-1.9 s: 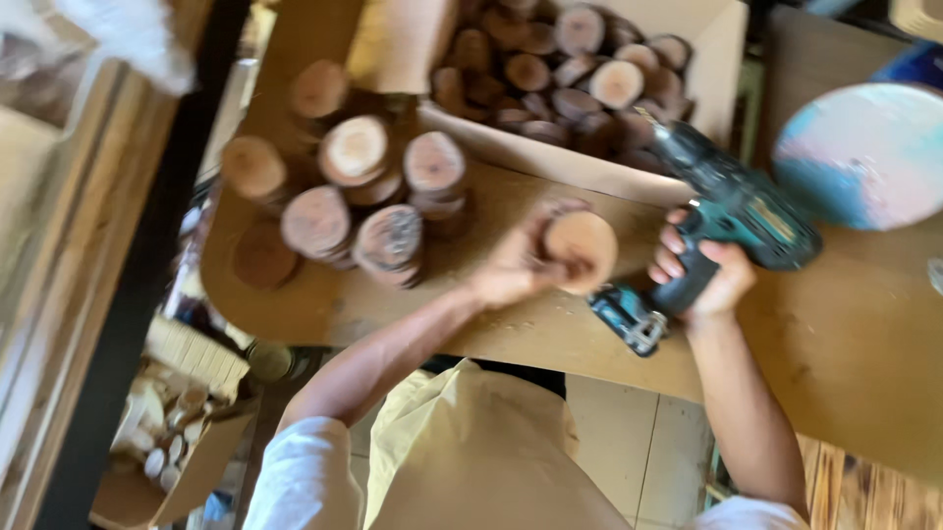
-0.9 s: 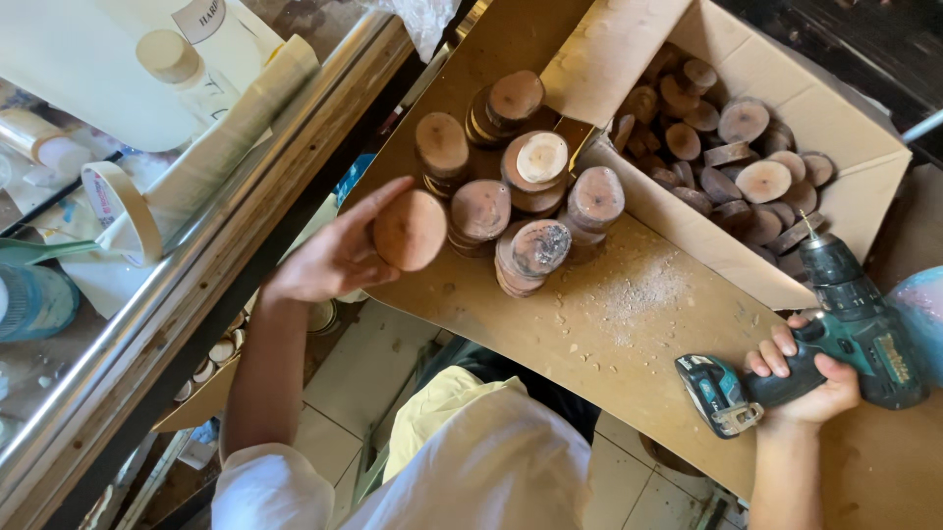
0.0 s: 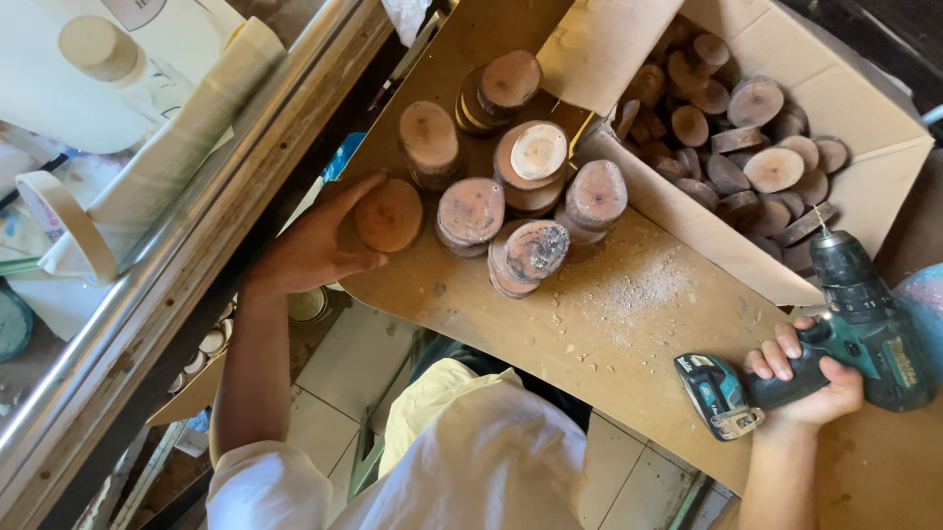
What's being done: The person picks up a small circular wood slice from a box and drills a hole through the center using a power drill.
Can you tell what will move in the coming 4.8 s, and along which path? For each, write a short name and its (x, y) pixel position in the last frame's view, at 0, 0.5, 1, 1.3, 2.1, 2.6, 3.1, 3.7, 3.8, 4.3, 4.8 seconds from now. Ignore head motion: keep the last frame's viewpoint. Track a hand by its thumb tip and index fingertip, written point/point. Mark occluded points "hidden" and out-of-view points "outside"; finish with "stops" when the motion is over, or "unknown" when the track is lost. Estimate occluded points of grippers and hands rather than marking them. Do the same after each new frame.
teal and black cordless drill: (860, 342) (855, 342) (853, 341) (859, 340) (860, 337) (880, 339) (864, 348) (860, 355) (861, 356) (831, 362) (829, 373)
small pale wood slice with bark edge: (774, 169) (774, 169) (774, 169) (771, 169) (764, 168) (882, 148) (897, 238) (683, 271) (683, 267) (673, 240) (672, 243)
left hand: (385, 261)/(385, 177) (469, 232)/(480, 130) (769, 202)/(792, 171) (780, 197)/(779, 166) (797, 176)/(791, 166) (912, 133)/(920, 153) outside (691, 248)/(728, 255) (687, 244)/(727, 253) (663, 208)/(714, 221) (668, 213)/(716, 213)
right hand: (830, 366)/(804, 326) (832, 370)/(797, 332) (834, 371)/(795, 324) (836, 368)/(794, 323) (835, 368)/(794, 322) (855, 364)/(807, 329) (839, 370)/(800, 327) (812, 382)/(800, 327) (807, 388)/(792, 334) (774, 398)/(759, 342) (769, 396)/(742, 342)

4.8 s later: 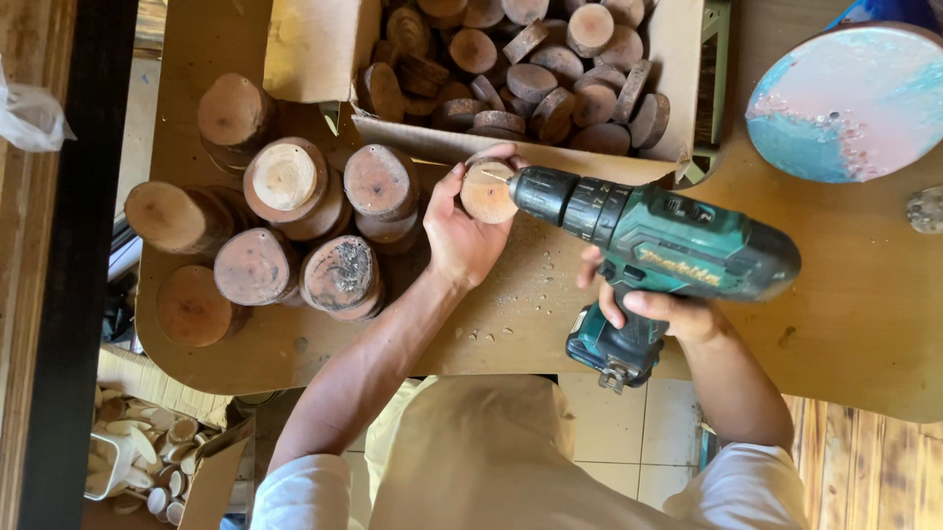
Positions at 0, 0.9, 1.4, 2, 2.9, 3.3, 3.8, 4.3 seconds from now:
teal and black cordless drill: (670, 253) (682, 266) (681, 268) (671, 275) stops
left hand: (460, 167)/(506, 143) (464, 185)/(517, 140) (466, 186)/(514, 138) (463, 166)/(514, 148) (457, 165)/(513, 177) (455, 166)/(511, 173) (458, 168)/(513, 173) (462, 172)/(509, 178)
right hand: (628, 302)/(587, 259) (636, 315)/(603, 271) (632, 315)/(603, 268) (623, 327)/(590, 287) (624, 327)/(591, 286) (619, 330)/(591, 289) (619, 338)/(588, 296) (617, 327)/(588, 297)

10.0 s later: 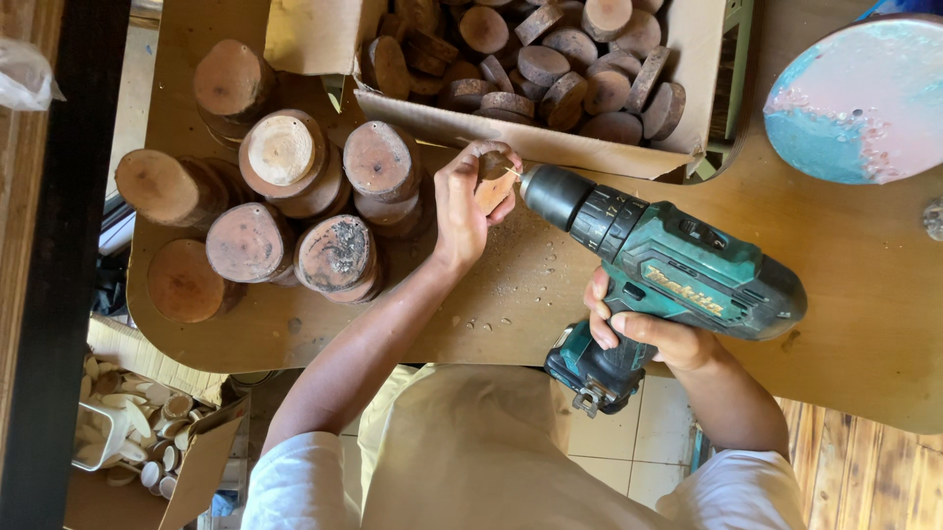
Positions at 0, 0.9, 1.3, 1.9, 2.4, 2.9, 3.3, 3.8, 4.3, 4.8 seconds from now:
teal and black cordless drill: (673, 271) (674, 270) (673, 271) (675, 272) (673, 276) (672, 279) (671, 278) (675, 292) (678, 283) (677, 284)
left hand: (473, 152)/(519, 161) (475, 154)/(520, 164) (477, 154)/(522, 165) (480, 155)/(520, 173) (479, 157)/(526, 169) (478, 156)/(528, 183) (482, 157)/(525, 190) (527, 197)/(535, 163) (510, 204)/(530, 165) (515, 200)/(530, 183)

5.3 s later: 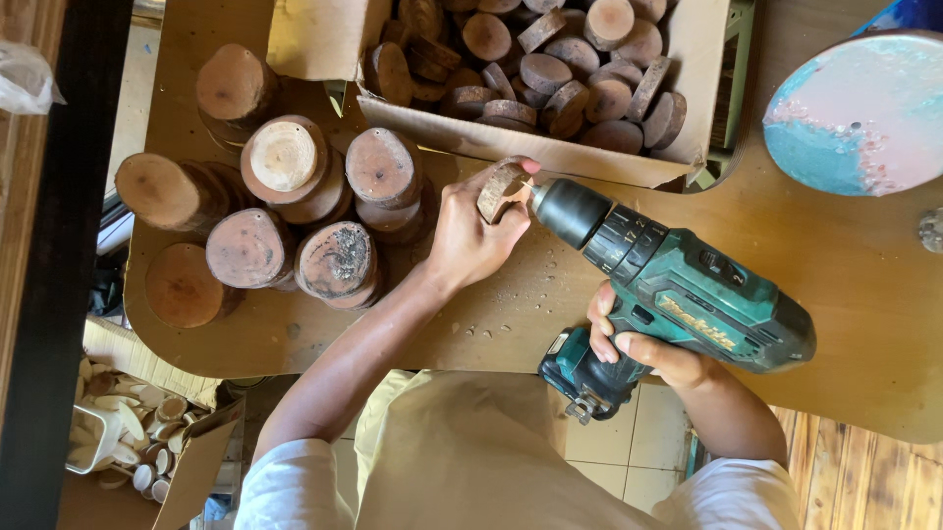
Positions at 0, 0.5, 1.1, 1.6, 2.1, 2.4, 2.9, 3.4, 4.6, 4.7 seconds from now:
teal and black cordless drill: (678, 299) (677, 298) (678, 295) (679, 296) (686, 292) (688, 294) (686, 276) (692, 268) (704, 271) (705, 273)
small pale wood slice with bark edge: (504, 193) (503, 192) (510, 195) (509, 194) (519, 189) (523, 190) (522, 186) (522, 184) (528, 181) (529, 185)
left hand: (519, 208)/(537, 181) (522, 209)/(525, 211) (533, 210)/(526, 210) (532, 207)/(510, 205) (541, 211)/(518, 223) (503, 196)/(545, 228) (508, 209)/(546, 173) (507, 216)/(527, 142) (515, 201)/(532, 132) (515, 200)/(542, 147)
right hand: (619, 346)/(599, 313) (619, 344)/(598, 311) (619, 344)/(599, 307) (619, 342)/(601, 305) (621, 337)/(601, 299) (622, 337)/(605, 297) (628, 327)/(605, 293) (640, 326)/(610, 292) (650, 334)/(615, 298) (648, 335)/(617, 300)

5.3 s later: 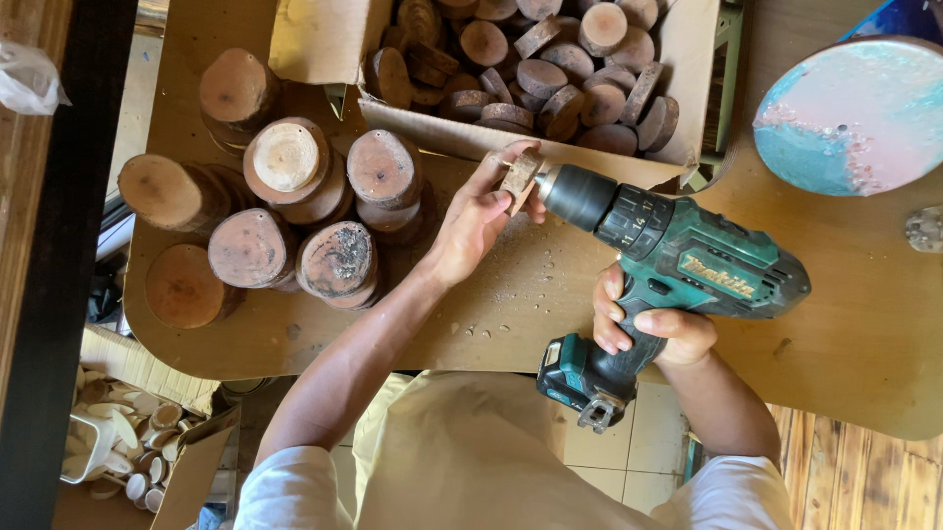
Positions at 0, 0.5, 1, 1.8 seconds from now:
teal and black cordless drill: (694, 265) (697, 268) (693, 267) (726, 267)
left hand: (508, 202)/(533, 147) (499, 193)/(529, 145) (514, 201)/(543, 154) (479, 184)/(535, 159)
right hand: (641, 329)/(611, 295) (640, 331)/(611, 295) (637, 329)/(609, 294) (665, 320)/(634, 271)

